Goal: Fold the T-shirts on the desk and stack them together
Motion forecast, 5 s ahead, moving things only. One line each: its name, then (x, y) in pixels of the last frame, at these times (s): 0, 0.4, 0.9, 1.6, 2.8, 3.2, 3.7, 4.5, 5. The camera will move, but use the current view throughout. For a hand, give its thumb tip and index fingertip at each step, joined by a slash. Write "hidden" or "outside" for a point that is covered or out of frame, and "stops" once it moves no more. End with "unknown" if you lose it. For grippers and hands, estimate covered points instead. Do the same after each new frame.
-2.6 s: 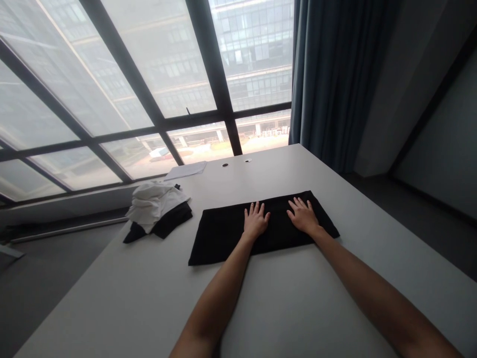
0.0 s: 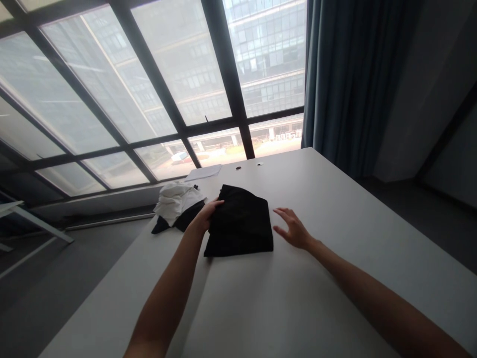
left hand: (226, 202)/(228, 196) (221, 219)/(223, 215) (217, 215)/(214, 211) (234, 221)/(232, 212) (238, 220)/(237, 210) (228, 217)/(227, 209) (231, 234)/(232, 213) (232, 241)/(234, 216) (233, 240)/(236, 222)
right hand: (275, 227)/(272, 212) (265, 250)/(255, 236) (265, 252)/(253, 239) (257, 232)/(255, 220) (246, 221)/(250, 209) unknown

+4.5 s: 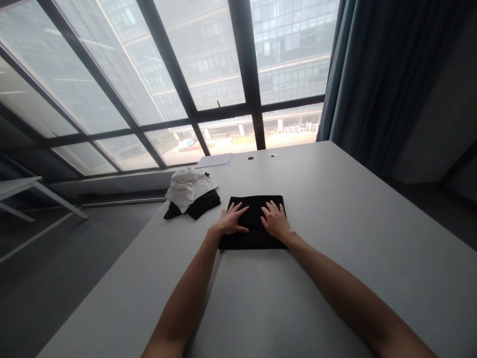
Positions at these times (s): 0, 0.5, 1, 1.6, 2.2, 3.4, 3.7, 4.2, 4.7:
folded black T-shirt: (254, 223) (254, 223) (254, 223) (254, 223) (254, 223) (253, 223) (254, 222) (291, 206) (343, 184)
left hand: (246, 233)/(248, 208) (247, 232)/(251, 214) (245, 234)/(245, 234) (244, 231)/(247, 229) (242, 229)/(246, 225) (235, 215)/(228, 219) (234, 210)/(233, 214) (263, 197)/(261, 189) (319, 176)/(311, 170)
right hand: (262, 217)/(261, 208) (261, 217)/(261, 208) (254, 221)/(256, 224) (250, 234)/(250, 234) (249, 236)/(249, 231) (277, 212)/(283, 213) (274, 214)/(277, 212) (308, 196)/(307, 192) (362, 172)/(363, 171)

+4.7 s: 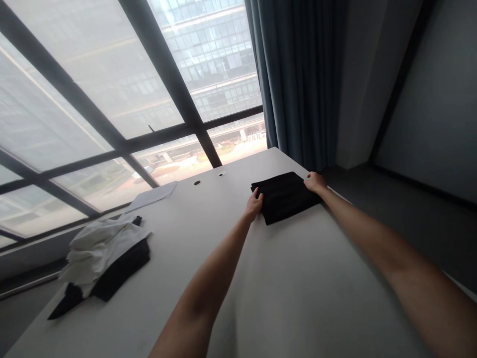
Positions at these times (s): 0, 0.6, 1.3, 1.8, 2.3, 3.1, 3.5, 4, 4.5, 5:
white T-shirt: (101, 249) (101, 249) (101, 249) (101, 249) (101, 249) (101, 249) (101, 256) (141, 281) (180, 273) (239, 298)
left hand: (264, 192)/(257, 187) (264, 193)/(261, 185) (271, 214)/(265, 201) (279, 224)/(280, 211) (274, 228)/(273, 214) (97, 290)/(93, 280) (113, 281)/(109, 271) (197, 289)/(205, 275) (178, 276)/(175, 260) (197, 278)/(192, 258)
right hand: (302, 178)/(304, 176) (273, 211)/(274, 197) (314, 186)/(316, 186) (319, 186)/(322, 185) (299, 201)/(300, 192) (233, 269)/(232, 258) (232, 268)/(231, 259) (232, 266)/(231, 257) (229, 260)/(230, 255) (223, 263)/(228, 255)

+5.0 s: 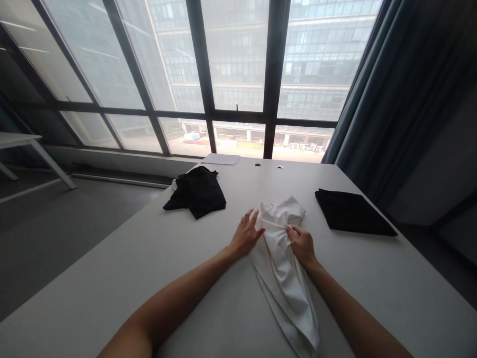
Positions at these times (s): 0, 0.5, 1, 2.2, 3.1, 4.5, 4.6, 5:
white T-shirt: (284, 261) (288, 257) (289, 262) (305, 260) (278, 246) (280, 233) (280, 233) (273, 235)
left hand: (265, 228)/(261, 214) (262, 235)/(264, 233) (270, 246)/(272, 231) (293, 235)/(297, 226) (247, 232)/(251, 225) (259, 245)/(259, 247) (258, 249)/(257, 250) (257, 221)/(259, 210)
right hand: (287, 229)/(286, 226) (302, 223)/(303, 215) (288, 232)/(286, 227) (339, 236)/(330, 233) (294, 221)/(292, 217) (274, 235)/(276, 228) (275, 237)/(273, 228) (292, 229)/(281, 224)

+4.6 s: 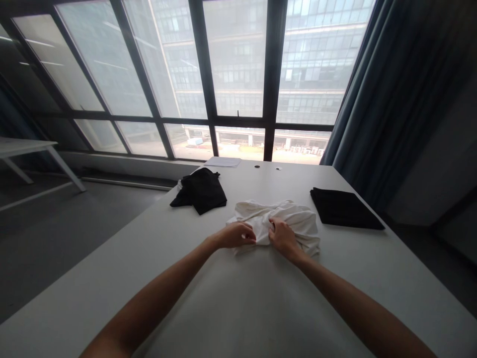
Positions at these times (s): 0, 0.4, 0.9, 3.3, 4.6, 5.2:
white T-shirt: (274, 225) (269, 228) (281, 227) (252, 256) (257, 250) (258, 250)
left hand: (254, 237)/(253, 239) (254, 215)/(257, 205) (252, 211)/(251, 210) unknown
right hand: (270, 228)/(268, 220) (285, 220)/(275, 216) (307, 200)/(298, 200) (295, 206)/(293, 202) (285, 207)/(285, 205) (289, 203)/(288, 202)

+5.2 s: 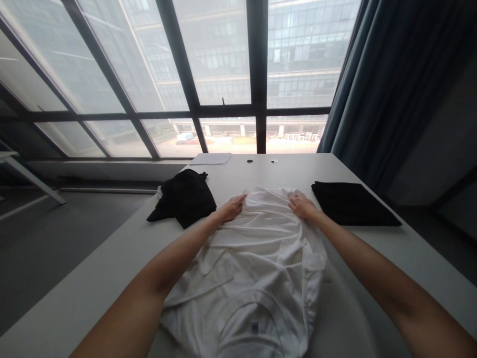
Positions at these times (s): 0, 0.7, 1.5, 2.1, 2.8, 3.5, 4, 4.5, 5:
white T-shirt: (257, 264) (255, 258) (254, 255) (270, 269) (273, 272) (272, 273) (274, 299) (274, 298) (279, 327)
left hand: (242, 206)/(246, 196) (240, 196)/(238, 190) (217, 256)/(222, 241) (220, 292)/(225, 268) (199, 281)/(200, 277) (202, 289)/(211, 270) (210, 348)/(222, 314) (222, 302)/(228, 277) (203, 311)/(212, 285)
right hand: (289, 204)/(288, 202) (281, 206)/(283, 199) (314, 259)/(306, 257) (385, 299)/(374, 286) (352, 253)/(349, 238) (358, 267)/(350, 249) (365, 344)/(348, 304) (346, 308)/(334, 281) (351, 341)/(339, 305)

